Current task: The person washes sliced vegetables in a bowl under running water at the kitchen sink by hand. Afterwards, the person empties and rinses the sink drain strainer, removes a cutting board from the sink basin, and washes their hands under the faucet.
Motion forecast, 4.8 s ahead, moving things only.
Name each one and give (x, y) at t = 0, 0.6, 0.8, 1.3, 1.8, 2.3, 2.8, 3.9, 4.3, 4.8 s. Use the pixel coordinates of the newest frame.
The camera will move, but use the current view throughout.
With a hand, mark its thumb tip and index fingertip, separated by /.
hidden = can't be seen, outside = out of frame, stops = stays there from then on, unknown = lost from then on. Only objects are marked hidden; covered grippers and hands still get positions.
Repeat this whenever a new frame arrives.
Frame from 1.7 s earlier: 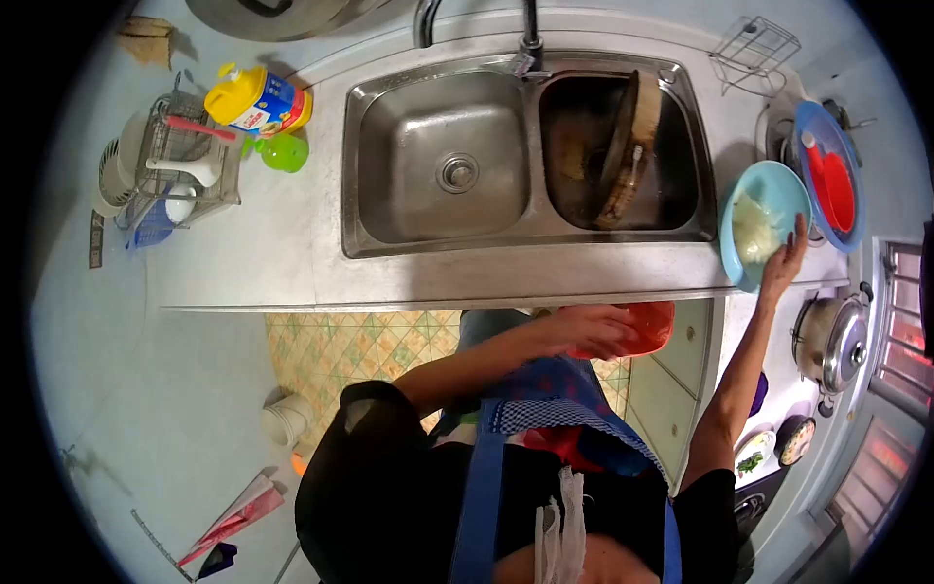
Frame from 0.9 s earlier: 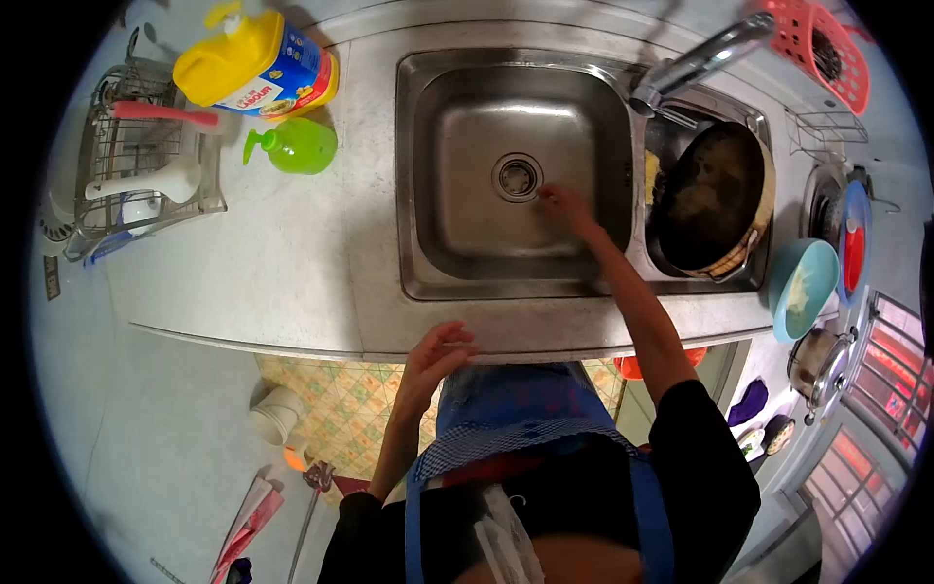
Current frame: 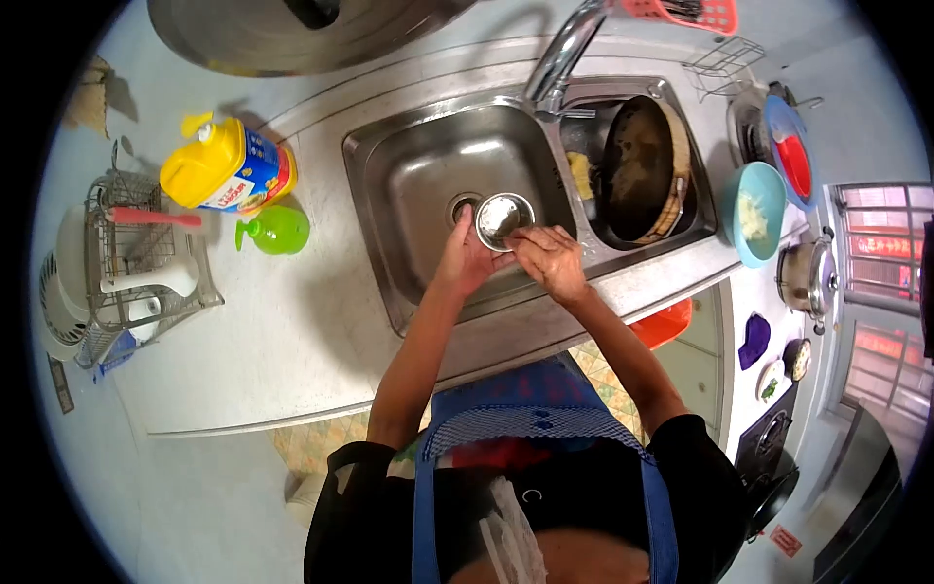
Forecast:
metal sink drain strainer: (504, 222) (519, 212) (513, 212) (518, 209) (509, 210) (500, 210) (504, 210) (588, 238) (591, 239) (554, 246)
left hand: (468, 206)/(505, 206) (504, 207)/(533, 206) (499, 206)/(526, 204) (498, 204)/(528, 200) (497, 213)/(524, 207) (518, 215)/(540, 213) (529, 218)/(553, 217) (641, 240)/(657, 248) (642, 239)/(658, 248) (627, 240)/(638, 257)
right hand: (521, 253)/(516, 242) (541, 234)/(546, 220) (535, 224)/(536, 214) (574, 205)/(559, 198) (586, 207)/(582, 204) (609, 230)/(611, 232) (616, 235)/(606, 234) (727, 337)/(728, 332) (678, 320)/(682, 313) (653, 317)/(677, 258)

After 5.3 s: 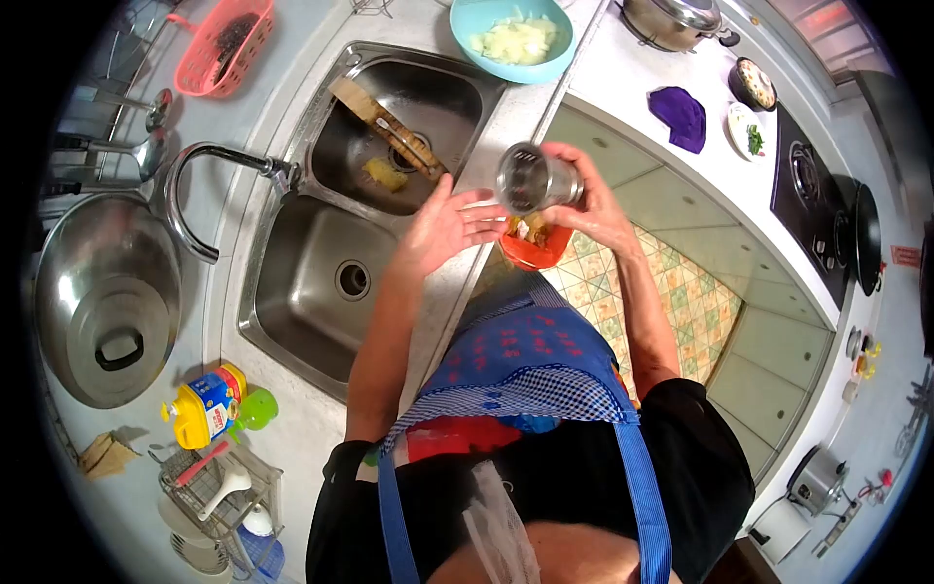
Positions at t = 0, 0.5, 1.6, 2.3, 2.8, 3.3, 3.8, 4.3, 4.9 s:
metal sink drain strainer: (537, 178) (543, 209) (587, 202) (551, 216) (549, 213) (542, 217) (539, 224) (531, 227) (528, 229)
left hand: (445, 176)/(495, 195) (349, 273)/(378, 266) (441, 254)/(446, 242) (562, 245)/(552, 188) (550, 234)/(541, 181) (544, 237)/(544, 186) (546, 242)/(536, 192) (537, 248)/(523, 199) (538, 246)/(521, 197)
right hand: (543, 217)/(548, 148) (544, 213)/(553, 181) (607, 191)/(584, 185) (570, 195)/(541, 199) (565, 212)/(578, 190) (550, 229)/(558, 204) (540, 229)/(545, 220) (562, 230)/(567, 224) (548, 219)/(555, 187)

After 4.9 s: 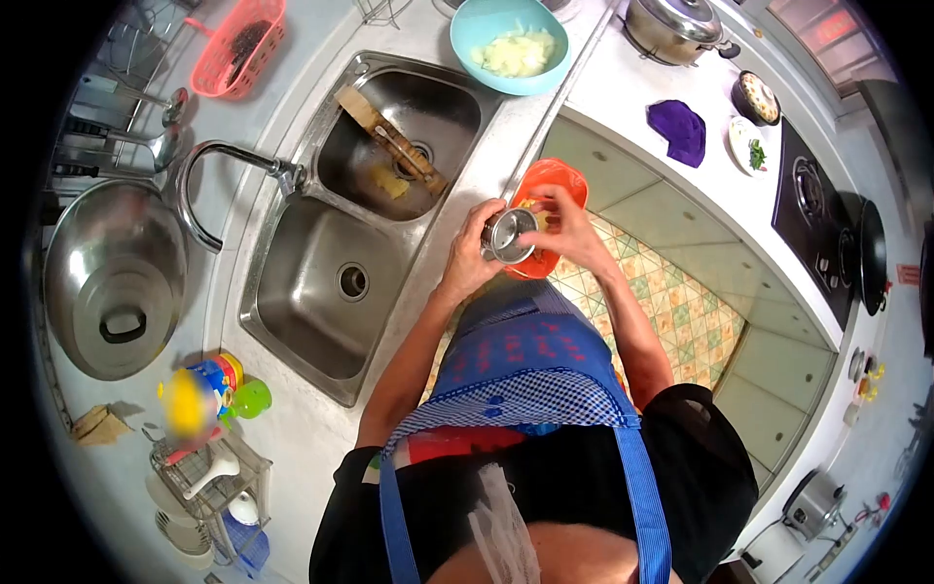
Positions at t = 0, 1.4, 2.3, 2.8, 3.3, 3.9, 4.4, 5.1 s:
metal sink drain strainer: (511, 235) (468, 244) (287, 279) (275, 262) (284, 275) (285, 270) (285, 267) (268, 267)
chrome faucet lever: (302, 174) (302, 174) (276, 193) (294, 189) stops
left hand: (521, 252)/(503, 204) (492, 266)/(462, 212) (301, 297)/(267, 273) (286, 274)/(262, 260) (286, 287)/(261, 277) (294, 261)/(294, 252) (286, 279)/(277, 266) (262, 290)/(268, 278)
right hand: (530, 226)/(539, 195) (542, 235)/(540, 220) (280, 186)/(279, 175) (296, 195)/(307, 181) (280, 263)/(278, 259) (258, 293)/(249, 283) (252, 269)/(267, 266) (255, 272)/(252, 253)

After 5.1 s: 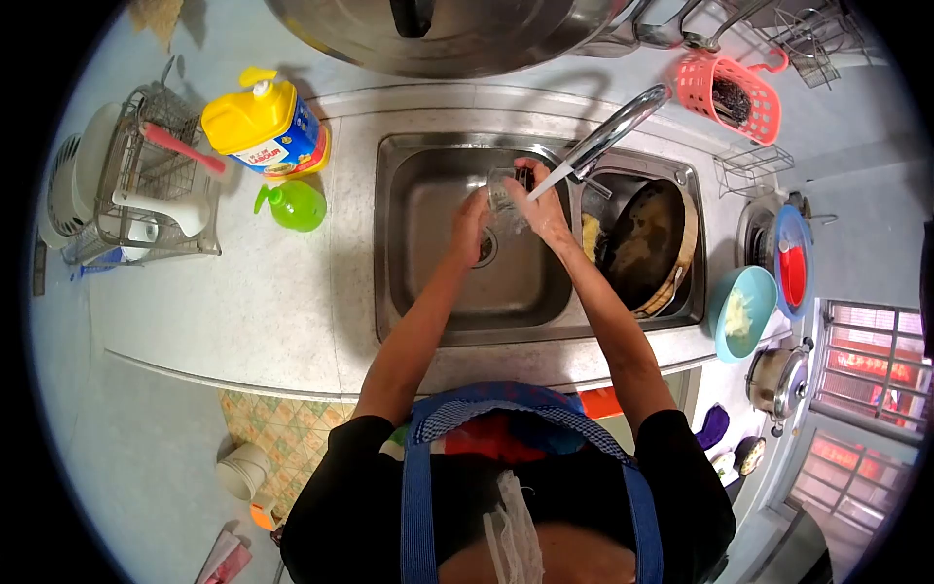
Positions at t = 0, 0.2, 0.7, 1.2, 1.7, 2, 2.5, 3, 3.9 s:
metal sink drain strainer: (509, 188) (518, 203) (520, 206) (524, 220) (477, 211) (455, 207) (395, 224) (387, 227) (484, 263)
left hand: (482, 192)/(492, 190) (501, 188)/(514, 190) (512, 207)/(514, 203) (529, 253)/(518, 189) (526, 184)/(536, 181) (466, 221)/(449, 185) (412, 240)/(396, 215) (403, 243)/(387, 219) (481, 260)/(477, 234)
right hand: (510, 183)/(524, 164) (515, 214)/(525, 184) (536, 184)/(526, 187) (528, 205)/(509, 205) (519, 157)/(503, 158) (482, 227)/(464, 229) (488, 200)/(477, 206) (500, 232)/(501, 236) (512, 276)/(505, 267)

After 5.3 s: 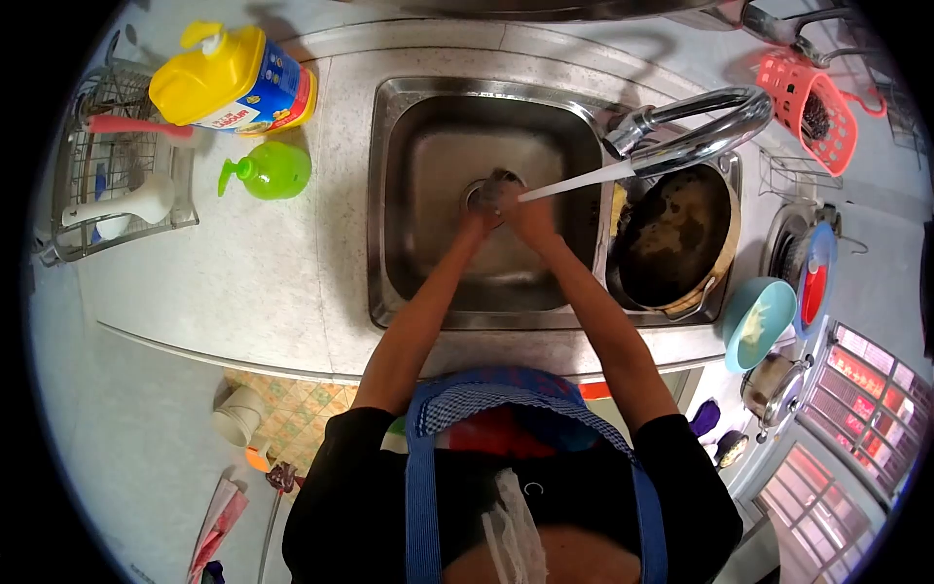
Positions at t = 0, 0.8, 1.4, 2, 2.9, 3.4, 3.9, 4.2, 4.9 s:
left hand: (496, 205)/(500, 209) (459, 236)/(462, 230) (553, 178)/(573, 164) (556, 214)/(556, 193) (525, 167)/(527, 176) (517, 222)/(518, 219) (537, 267)/(540, 278) (556, 301)/(570, 301) (626, 424)/(640, 389)
right hand: (507, 191)/(507, 183) (512, 255)/(505, 229) (555, 126)/(563, 112) (529, 130)/(524, 134) (532, 201)/(535, 192) (653, 162)/(649, 163) (557, 302)/(564, 275) (558, 334)/(562, 308) (619, 435)/(619, 410)

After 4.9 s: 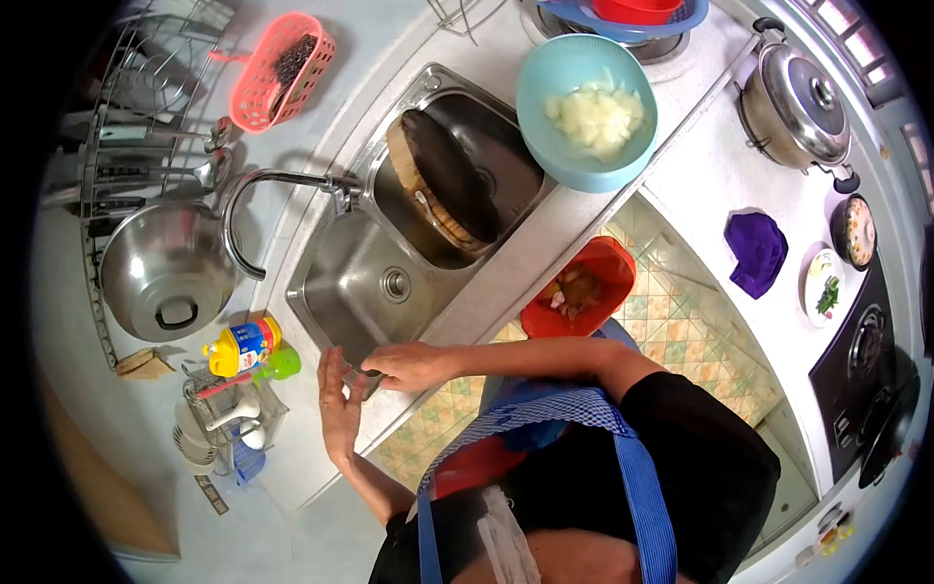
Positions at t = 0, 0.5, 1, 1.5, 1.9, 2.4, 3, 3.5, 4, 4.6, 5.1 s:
round wooden cutting board: (441, 181) (441, 181) (441, 181) (420, 185) (419, 186) (428, 186) (376, 165) (376, 45) outside outside outside
left hand: (363, 377)/(340, 350) (419, 286)/(410, 271) (427, 234)/(429, 230) (387, 240)/(388, 230) (394, 242)/(395, 231) (436, 245)/(398, 238) (405, 252)/(357, 230) (389, 152)/(378, 151) outside outside (426, 160)/(407, 155)
right hand: (387, 387)/(368, 369) (432, 336)/(432, 327) (460, 235)/(456, 221) (436, 153)/(416, 139) (421, 153)/(373, 133) (426, 183)/(394, 193) (361, 113)/(350, 95) outside outside outside outside

